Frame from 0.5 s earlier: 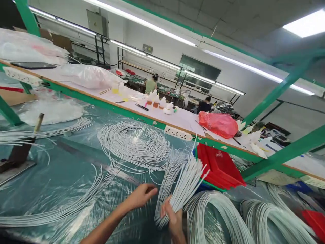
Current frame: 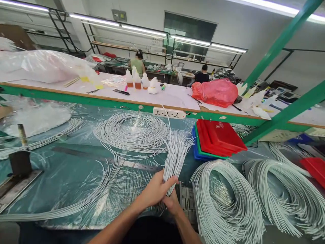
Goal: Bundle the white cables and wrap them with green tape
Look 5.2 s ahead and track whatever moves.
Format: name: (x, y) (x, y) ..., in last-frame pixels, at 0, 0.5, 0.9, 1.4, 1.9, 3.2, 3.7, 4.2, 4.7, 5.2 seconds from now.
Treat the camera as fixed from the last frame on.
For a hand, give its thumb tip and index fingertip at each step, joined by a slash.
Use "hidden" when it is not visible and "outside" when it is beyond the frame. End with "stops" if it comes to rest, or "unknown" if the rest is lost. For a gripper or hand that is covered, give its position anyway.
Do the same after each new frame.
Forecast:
bundle of white cables: (173, 168) (171, 171) (169, 175) (169, 178) (171, 177) (173, 176) (172, 178) (169, 181) (168, 181) (168, 179)
left hand: (176, 176)/(176, 180) (163, 169)/(160, 182) (160, 169)/(160, 177) (157, 170)/(158, 178) (147, 165)/(146, 173) (163, 193)/(160, 200) (156, 189)/(156, 192) (161, 174)/(160, 183) (153, 170)/(154, 180) (158, 174)/(159, 184)

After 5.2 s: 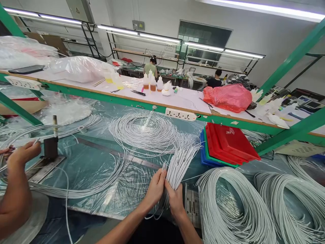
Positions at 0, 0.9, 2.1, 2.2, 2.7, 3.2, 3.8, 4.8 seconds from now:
bundle of white cables: (175, 175) (175, 176) (174, 179) (174, 178) (174, 179) (173, 179) (172, 178) (169, 177)
left hand: (167, 169)/(166, 178) (169, 168)/(167, 176) (167, 171)/(162, 182) (165, 170)/(162, 181) (157, 163)/(157, 173) (167, 168)/(166, 174) (161, 162)/(162, 169) (158, 161)/(155, 172)
right hand: (165, 180)/(165, 175) (165, 183)/(166, 181) (164, 183)/(165, 181) (164, 183)/(166, 180) (163, 183)/(160, 183) (163, 187)/(162, 189) (161, 186)/(160, 188) (156, 188)/(157, 190)

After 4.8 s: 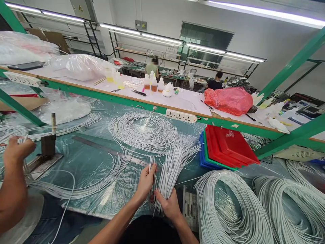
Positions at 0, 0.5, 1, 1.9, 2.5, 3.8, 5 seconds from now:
left hand: (157, 162)/(154, 173) (158, 164)/(154, 175) (160, 166)/(160, 173) (151, 162)/(152, 173) (164, 168)/(163, 177) (159, 167)/(162, 173) (156, 162)/(155, 171)
right hand: (155, 190)/(156, 192) (156, 189)/(155, 195) (157, 186)/(157, 190) (159, 184)/(156, 186) (159, 189)/(159, 192) (162, 188)/(162, 191) (161, 187)/(159, 190)

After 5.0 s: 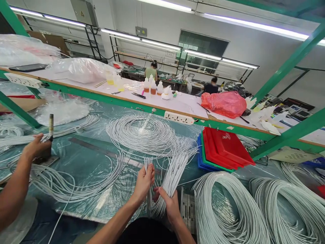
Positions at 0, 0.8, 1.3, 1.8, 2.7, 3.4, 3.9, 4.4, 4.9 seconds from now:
left hand: (155, 163)/(154, 171) (166, 170)/(161, 179) (165, 172)/(159, 180) (155, 161)/(154, 169) (155, 162)/(155, 169) (167, 176)/(165, 176) (167, 177)/(163, 179) (167, 171)/(163, 176) (166, 172)/(161, 181)
right hand: (160, 187)/(157, 190) (161, 186)/(159, 189) (163, 183)/(161, 185) (160, 186)/(158, 190) (157, 184)/(157, 186) (165, 181)/(156, 181) (158, 186)/(157, 183) (163, 179)/(162, 180) (162, 179)/(161, 177)

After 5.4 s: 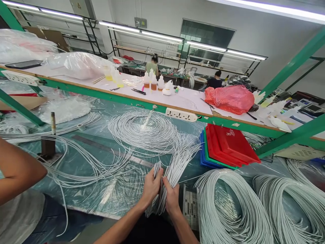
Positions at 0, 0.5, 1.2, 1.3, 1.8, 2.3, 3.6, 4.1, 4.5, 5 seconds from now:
left hand: (164, 168)/(161, 177) (163, 165)/(159, 174) (170, 174)/(165, 179) (169, 174)/(164, 178) (166, 169)/(162, 172) (164, 168)/(159, 173) (169, 168)/(166, 175) (170, 173)/(168, 174) (169, 171)/(165, 174) (163, 168)/(160, 172)
right hand: (164, 177)/(164, 173) (164, 176)/(163, 181) (161, 181)/(158, 181) (160, 180)/(159, 180) (163, 176)/(162, 178) (159, 178)/(159, 181) (168, 176)/(165, 179) (168, 176)/(161, 179) stops

